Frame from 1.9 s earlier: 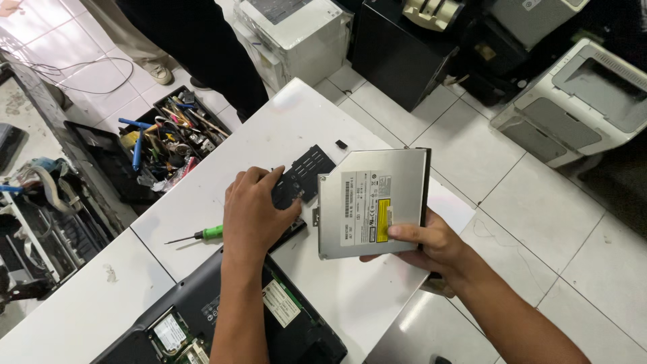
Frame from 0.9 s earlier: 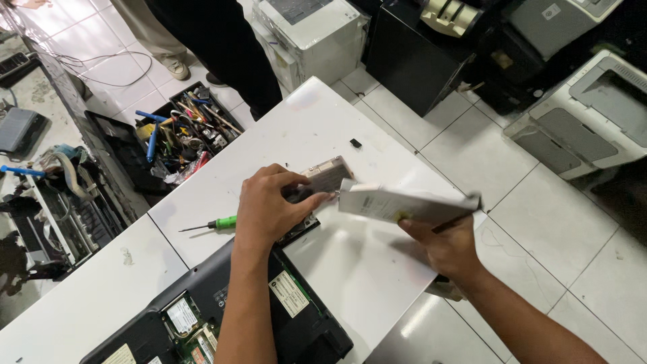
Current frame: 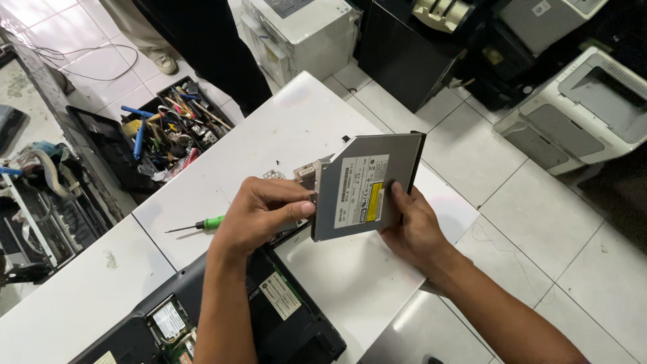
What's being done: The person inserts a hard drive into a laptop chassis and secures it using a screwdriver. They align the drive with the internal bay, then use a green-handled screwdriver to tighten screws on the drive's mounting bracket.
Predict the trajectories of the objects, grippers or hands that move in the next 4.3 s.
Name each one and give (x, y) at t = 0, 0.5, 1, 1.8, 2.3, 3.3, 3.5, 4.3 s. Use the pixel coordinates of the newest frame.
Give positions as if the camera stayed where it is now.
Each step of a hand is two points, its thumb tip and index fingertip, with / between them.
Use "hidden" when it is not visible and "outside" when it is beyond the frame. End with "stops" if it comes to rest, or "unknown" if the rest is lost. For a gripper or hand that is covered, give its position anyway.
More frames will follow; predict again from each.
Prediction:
silver laptop optical drive: (364, 187) (361, 204) (299, 358) outside outside outside outside outside
green-handled screwdriver: (204, 224) (204, 224) (204, 224) (204, 224) (204, 224) (208, 236) (189, 242) outside
left hand: (317, 207)/(321, 193) (341, 234)/(344, 200) outside outside outside outside outside outside
right hand: (395, 184)/(384, 180) (386, 186)/(368, 199) (269, 280)/(269, 299) outside (174, 247)/(138, 226) (192, 252)/(205, 242) (176, 257)/(182, 247) outside

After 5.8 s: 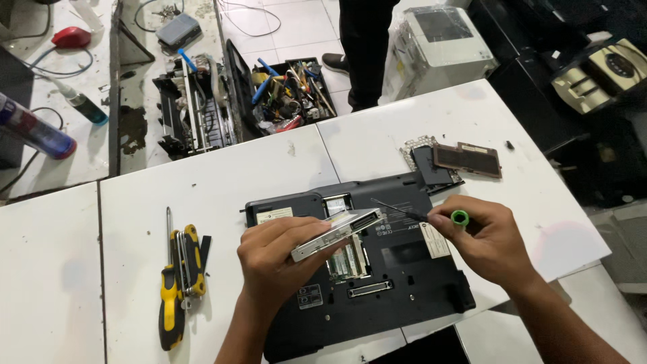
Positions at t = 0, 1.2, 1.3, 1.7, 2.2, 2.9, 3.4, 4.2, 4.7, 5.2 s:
silver laptop optical drive: (337, 233) (327, 232) (327, 229) (331, 239) (337, 225) (357, 223) (353, 229) (347, 235) stops
green-handled screwdriver: (450, 217) (363, 189) (353, 178) (345, 206) (338, 198) (381, 203) (344, 207) (331, 207) (423, 247) (432, 250)
left hand: (345, 238)/(328, 228) (322, 200)/(313, 183) (314, 197)/(311, 184) (305, 198)/(303, 186) (320, 198)/(315, 189) (333, 193)/(329, 181) (336, 193)/(328, 181) (346, 200)/(294, 173) (387, 251)/(340, 217) (359, 244)/(344, 232)
right hand: (432, 219)/(431, 223) (351, 196)/(330, 175) (356, 185)/(329, 165) (353, 211)/(343, 187) (339, 203)/(334, 183) (394, 207)/(376, 208) (366, 208)/(352, 213) (340, 214)/(345, 205) (383, 270)/(374, 241) unknown

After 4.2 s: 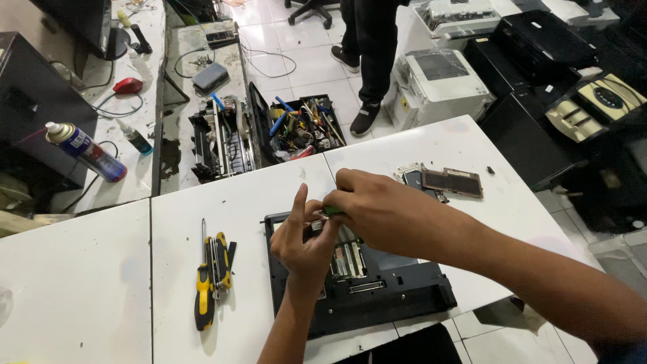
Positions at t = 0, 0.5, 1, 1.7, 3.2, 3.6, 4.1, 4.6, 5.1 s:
silver laptop optical drive: (342, 233) (347, 238) (344, 238) (354, 234) (350, 226) (347, 216) (347, 218) (336, 256) (333, 249)
green-handled screwdriver: (330, 210) (395, 240) (400, 241) (408, 243) (384, 233) (370, 232) (382, 232) hidden hidden
left hand: (342, 207)/(304, 188) (374, 247)/(338, 222) (353, 243)/(341, 233) (352, 240)/(350, 235) (348, 236)/(348, 224) (344, 226)/(345, 216) (347, 229)/(346, 217) (347, 252)/(351, 241) (353, 247)/(346, 227)
right hand: (336, 216)/(341, 211) (368, 258)/(361, 236) unknown

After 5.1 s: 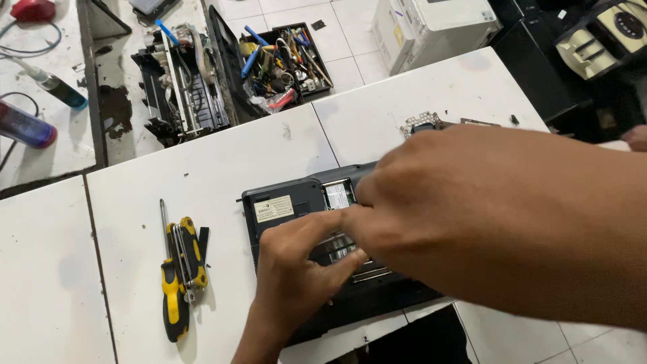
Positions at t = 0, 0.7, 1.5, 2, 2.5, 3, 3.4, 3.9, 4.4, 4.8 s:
silver laptop optical drive: (336, 248) (334, 260) (325, 222) (326, 212) (316, 213) (319, 189) (337, 225) (356, 225) stops
left hand: (363, 243)/(354, 218) (349, 245)/(333, 263) (342, 213)/(325, 220) (351, 206)/(332, 212) (328, 193)/(315, 223) (338, 194)/(326, 170) (357, 227)/(355, 214) (365, 224)/(367, 216) (362, 230)/(364, 223) (363, 227)/(364, 218)
right hand: (408, 226)/(416, 244) (398, 249)/(383, 262) (363, 218)/(372, 229) (351, 200)/(352, 198) (357, 207)/(368, 215) (357, 189)/(366, 181) (392, 234)/(391, 224) (415, 251)/(410, 248) (422, 254)/(420, 250) (411, 254)/(396, 248)

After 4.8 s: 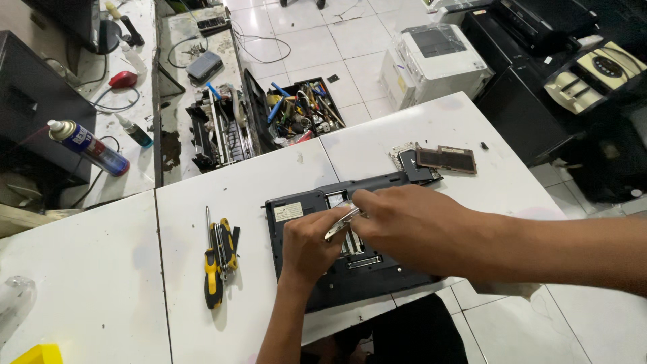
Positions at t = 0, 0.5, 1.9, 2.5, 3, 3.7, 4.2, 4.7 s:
silver laptop optical drive: (344, 219) (354, 215) (351, 209) (348, 211) (345, 218) (340, 213) (330, 213) (350, 237)
green-handled screwdriver: hidden hidden hidden (369, 219) (394, 196) (388, 221) (388, 230) (394, 227)
left hand: (352, 219)/(352, 212) (354, 223)/(355, 213) (352, 213)/(350, 203) (351, 223)/(352, 208) (346, 218)/(344, 208) (345, 226)/(348, 219) (346, 231)/(345, 232) (354, 240)/(340, 229)
right hand: (378, 228)/(370, 227) (383, 233)/(388, 234) (386, 222)/(380, 224) (386, 227)/(387, 229) (381, 209)/(372, 198) (389, 230)/(374, 219) (396, 241)/(376, 225) (379, 233)/(370, 214)

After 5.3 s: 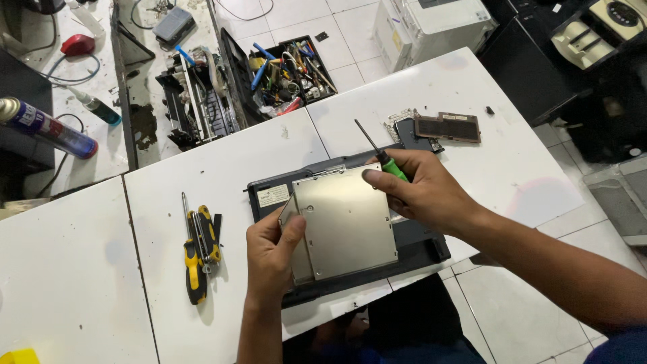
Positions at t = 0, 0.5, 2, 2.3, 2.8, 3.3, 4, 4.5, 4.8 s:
silver laptop optical drive: (342, 224) (337, 224) (342, 224) (359, 224) (339, 209) (314, 202) (314, 204) (310, 205) (308, 201)
green-handled screwdriver: (386, 162) (381, 162) (365, 189) (363, 186) (412, 173) (367, 195) (367, 191) (361, 191) (362, 194)
left hand: (300, 219)/(309, 216) (280, 218)/(296, 208) (327, 244)/(300, 230) (357, 234)/(327, 220) (340, 218)/(311, 214) (323, 211)/(286, 181) (329, 206)/(318, 202) (328, 205)/(302, 191) (328, 207)/(308, 193)
right hand: (370, 176)/(362, 180) (366, 169)/(365, 181) (353, 191)/(345, 196) (355, 189)/(344, 197) (390, 184)/(377, 168) (350, 196)/(344, 180) (349, 199)/(342, 181) (340, 202)/(336, 183) (342, 200)/(336, 183)

